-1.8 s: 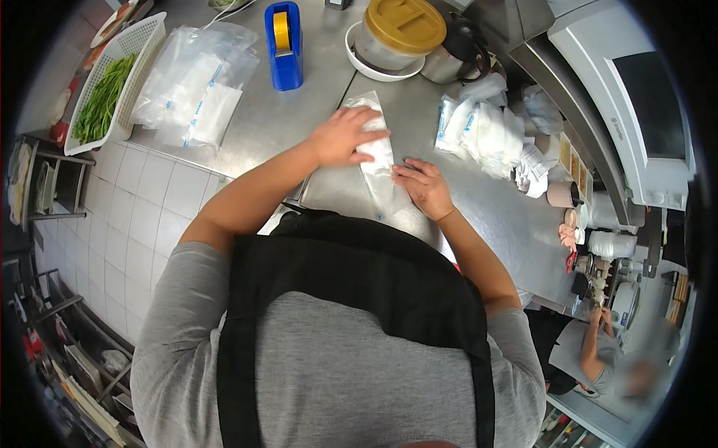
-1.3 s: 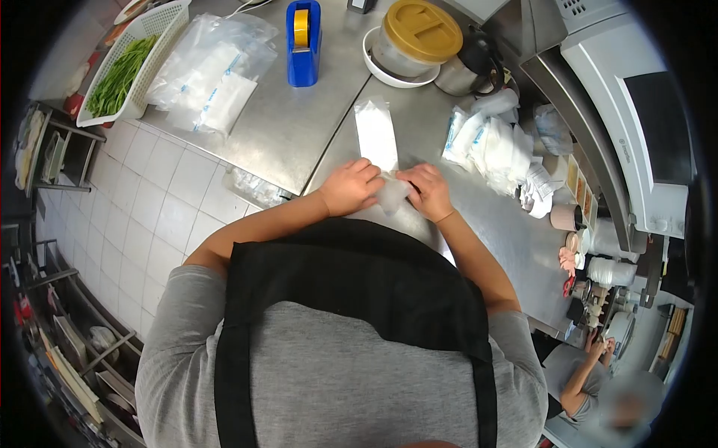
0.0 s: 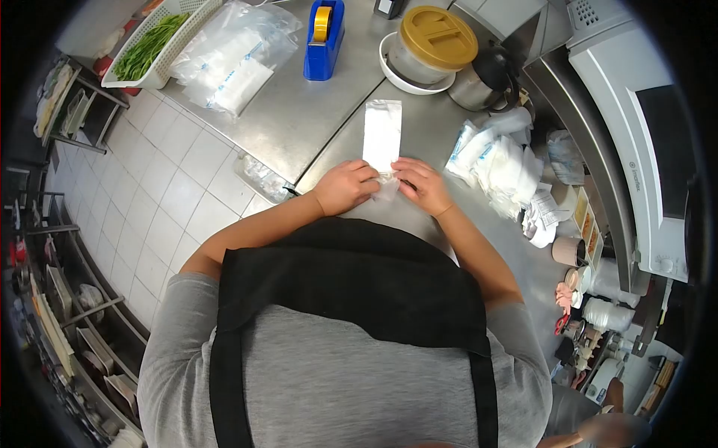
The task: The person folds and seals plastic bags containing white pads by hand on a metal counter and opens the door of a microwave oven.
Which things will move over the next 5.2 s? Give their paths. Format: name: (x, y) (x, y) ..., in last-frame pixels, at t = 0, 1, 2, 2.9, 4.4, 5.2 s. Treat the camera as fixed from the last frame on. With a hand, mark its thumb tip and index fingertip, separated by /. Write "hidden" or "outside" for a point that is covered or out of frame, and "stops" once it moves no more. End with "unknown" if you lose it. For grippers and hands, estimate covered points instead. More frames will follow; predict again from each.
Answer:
clear plastic bag with white pad: (383, 146) (384, 139) (372, 133) (320, 128) (247, 58) (256, 54)
left hand: (365, 196)/(377, 188) (379, 166)/(370, 161) (365, 144)/(353, 91) (306, 137)/(325, 115) (238, 72)/(242, 46) (247, 68)/(252, 38)
right hand: (402, 183)/(398, 175) (395, 164)/(401, 159) (384, 145)/(388, 140) (349, 84)/(364, 83) (317, 28)/(319, 39) (304, 78)/(315, 83)

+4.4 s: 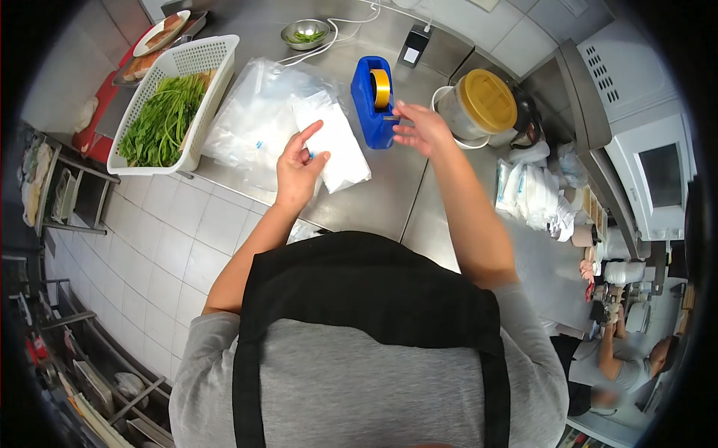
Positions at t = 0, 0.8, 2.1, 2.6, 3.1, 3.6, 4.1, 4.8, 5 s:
clear plastic bag with white pad: (333, 141) (351, 140) (482, 210) (558, 193) (528, 186) hidden hidden hidden hidden
clear plastic bag with white pad: hidden hidden hidden hidden hidden (292, 143) (329, 131) (476, 203) (488, 206)
left hand: (327, 158)/(322, 126) (342, 155)/(341, 120) (473, 216)/(489, 189) (446, 214)/(453, 176) (393, 206)/(387, 172) (281, 140)/(270, 128) (321, 125)/(318, 120) (423, 182)/(430, 174) (438, 188)/(445, 184)
right hand: (395, 104)/(393, 113) (407, 165)/(412, 167) (487, 223)/(487, 218) (547, 205)/(552, 202) (513, 187)/(527, 174) (482, 222)/(489, 208) (457, 217)/(472, 186) (535, 193)/(535, 191) (533, 232)/(534, 232)

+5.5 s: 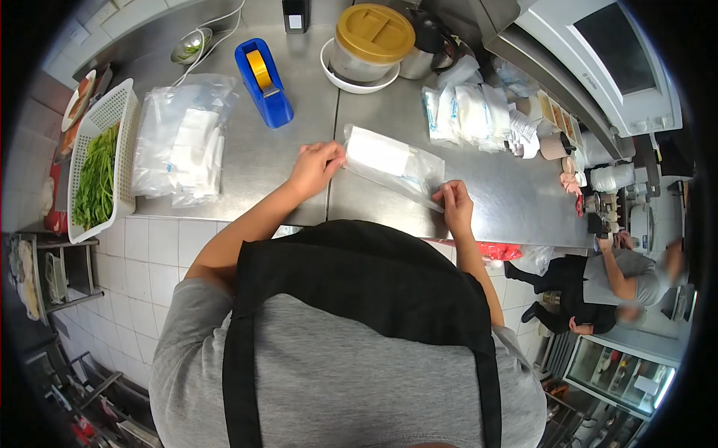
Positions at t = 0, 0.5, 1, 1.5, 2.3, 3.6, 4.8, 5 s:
clear plastic bag with white pad: (390, 165) (393, 158) (392, 153) (399, 157) (396, 159) (392, 163) (381, 146) (379, 145)
left hand: (342, 161)/(341, 159) (350, 138)/(347, 137) (350, 129)/(347, 125) (379, 155)/(386, 141) (378, 149)/(386, 135) (391, 207)/(406, 187) (383, 158)/(373, 164) (375, 154)/(368, 161)
right hand: (442, 188)/(442, 190) (444, 175)/(441, 180) (441, 161)/(447, 169) (455, 158)/(459, 163) (414, 178)/(420, 168) (426, 183)/(417, 178) (400, 155)/(403, 155) (404, 141)/(404, 139)

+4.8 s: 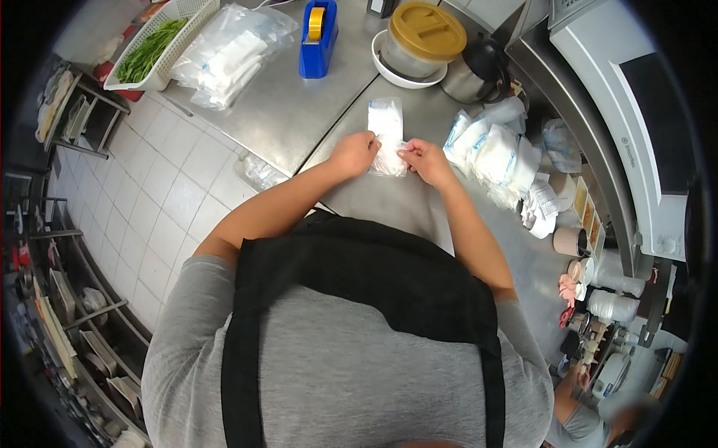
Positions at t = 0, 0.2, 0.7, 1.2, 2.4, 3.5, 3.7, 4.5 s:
clear plastic bag with white pad: (387, 137) (386, 136) (386, 135) (394, 133) (363, 193) (349, 138) (382, 232) (355, 427)
left hand: (379, 145)/(370, 148) (377, 140)/(369, 145) (375, 139)/(368, 144) (394, 136)/(381, 88) (361, 194)/(398, 192) (347, 136)/(384, 104) (379, 233)/(426, 201) (348, 431)/(384, 438)
right hand: (399, 153)/(404, 156) (409, 140)/(411, 140) (392, 147)/(404, 146) (403, 150)/(409, 149) (411, 198)/(410, 202) outside (428, 443)/(429, 438) (352, 433)/(355, 435)

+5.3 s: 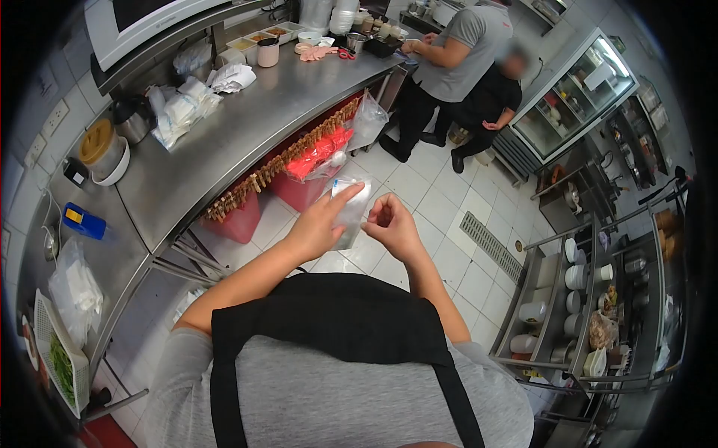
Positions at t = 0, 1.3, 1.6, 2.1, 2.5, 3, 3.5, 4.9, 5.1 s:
clear plastic bag with white pad: (348, 211) (344, 219) (348, 221) (348, 226) (322, 210) (322, 194) (320, 196) (311, 203) (311, 209)
left hand: (342, 229)/(361, 185) (340, 234)/(355, 192) (340, 239)/(356, 199) (339, 242)/(357, 204) (326, 223)/(323, 176) (329, 209)/(321, 156) (325, 210)/(318, 158) (318, 222)/(312, 172) (317, 225)/(310, 175)
right hand: (363, 226)/(374, 214) (369, 217)/(384, 194) (359, 234)/(368, 208) (358, 234)/(368, 208) (377, 205)/(383, 202) (380, 200)/(382, 199) (347, 207)/(352, 203) (325, 210)/(331, 196) (334, 202)/(345, 188)

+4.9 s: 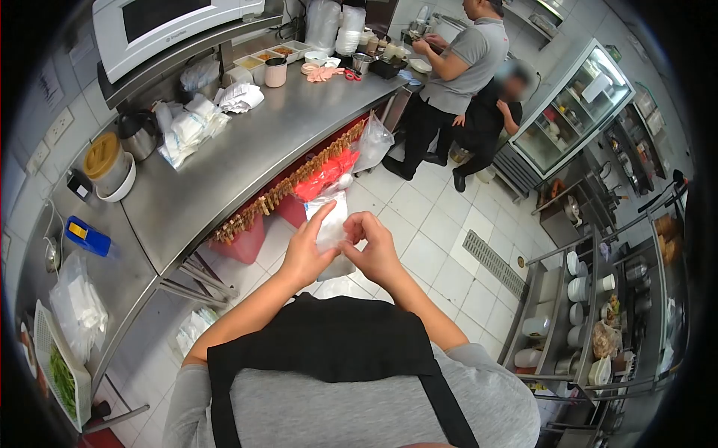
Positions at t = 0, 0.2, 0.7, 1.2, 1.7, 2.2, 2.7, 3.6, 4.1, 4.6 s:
clear plastic bag with white pad: (331, 233) (330, 238) (337, 251) (339, 255) (340, 255) (326, 244) (315, 243) (311, 242) (308, 243) (272, 250)
left hand: (337, 251)/(332, 202) (335, 254)/(330, 205) (342, 266)/(337, 218) (334, 255)/(338, 221) (342, 267)/(346, 233) (326, 252)/(329, 221) (316, 250)/(319, 221) (312, 249)/(314, 219) (311, 251)/(311, 220) (275, 257)/(268, 227)
right hand: (344, 240)/(351, 226) (353, 231)/(363, 218) (350, 250)/(354, 248) (351, 251)/(356, 251) (351, 250)/(356, 250) (558, 289)/(531, 289) (570, 434)/(570, 408) (577, 437)/(581, 411) (583, 428)/(575, 402) (389, 275)/(392, 272)

